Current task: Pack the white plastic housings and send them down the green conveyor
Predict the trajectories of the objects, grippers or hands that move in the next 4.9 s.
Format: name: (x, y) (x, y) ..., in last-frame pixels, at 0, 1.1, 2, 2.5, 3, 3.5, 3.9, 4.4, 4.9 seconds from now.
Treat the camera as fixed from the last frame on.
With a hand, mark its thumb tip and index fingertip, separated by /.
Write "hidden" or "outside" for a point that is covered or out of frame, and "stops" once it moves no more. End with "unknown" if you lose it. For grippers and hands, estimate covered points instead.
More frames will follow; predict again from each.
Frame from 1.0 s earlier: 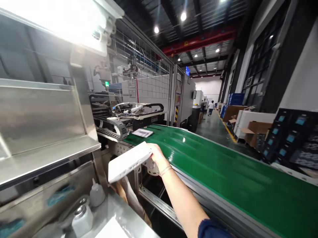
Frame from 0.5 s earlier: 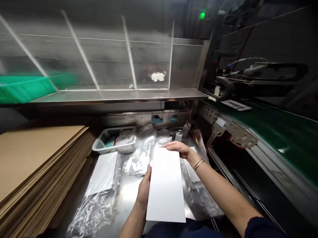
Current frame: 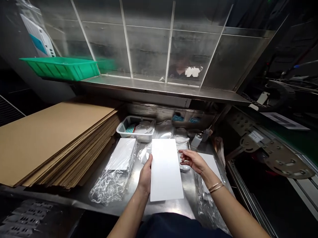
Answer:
white plastic housing: (165, 169) (178, 159) (173, 165) (174, 165) (177, 165) (176, 167) (175, 167) (130, 180) (135, 185)
left hand: (155, 155)/(167, 157) (190, 179)/(175, 155) (163, 152)/(167, 153) (164, 155)/(165, 157) (166, 163)/(168, 160) (165, 164)/(167, 160) (167, 165)/(165, 159) (130, 185)/(128, 181) (128, 191)/(131, 186)
right hand: (184, 151)/(180, 151) (184, 164)/(174, 161) (185, 160)/(178, 161) (186, 160)/(183, 159) (179, 166)/(176, 167) (177, 168)/(174, 168) (176, 168)/(174, 168) (157, 162)/(157, 160) (152, 164)/(155, 161)

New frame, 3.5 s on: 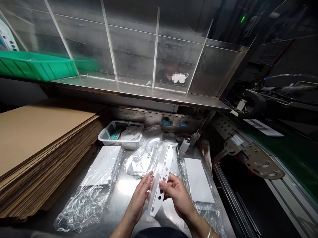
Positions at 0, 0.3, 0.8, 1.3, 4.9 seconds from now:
white plastic housing: (161, 180) (160, 180) (109, 200) (115, 205) (171, 172)
white plastic housing: (262, 127) (262, 127) (262, 127) hidden (171, 171)
left hand: (150, 177)/(153, 171) (151, 178)/(151, 170) (107, 208)/(106, 200) (103, 216)/(110, 206) (158, 157)/(174, 161)
right hand: (161, 182)/(159, 182) (160, 182)/(159, 182) (143, 173)/(142, 170) (138, 175)/(141, 171) (181, 198)/(187, 180)

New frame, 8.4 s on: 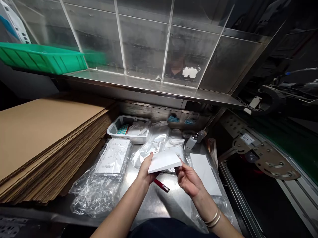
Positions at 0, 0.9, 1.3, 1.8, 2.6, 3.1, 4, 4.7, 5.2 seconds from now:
white plastic housing: (164, 162) (165, 164) (164, 165) (163, 166) (139, 171) (152, 168) (144, 190) (129, 189) (131, 175)
clear plastic bag: hidden hidden hidden hidden (147, 154) (147, 154) (147, 154) (146, 160) (147, 159)
left hand: (154, 153)/(160, 155) (153, 162)/(161, 162) (155, 162)/(161, 161) (154, 163)/(160, 162) (134, 179)/(132, 170) (147, 175)/(145, 162) (133, 202)/(130, 181) (121, 200)/(124, 191) (126, 182)/(127, 178)
right hand: (177, 159)/(174, 158) (167, 173)/(166, 175) (166, 173)/(163, 173) (165, 174)/(162, 174) (174, 153)/(171, 151) (197, 136)/(195, 135) (175, 149)/(174, 149) (147, 164)/(149, 162) (151, 150)/(153, 152)

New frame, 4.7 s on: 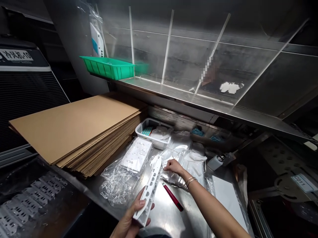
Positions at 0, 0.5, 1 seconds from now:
white plastic housing: (150, 190) (152, 177) (154, 182)
left hand: (143, 199)/(144, 190) (149, 182)/(148, 178) (150, 184)/(152, 179)
right hand: (166, 170)/(168, 169) (173, 157)/(174, 160) (166, 164)/(168, 169)

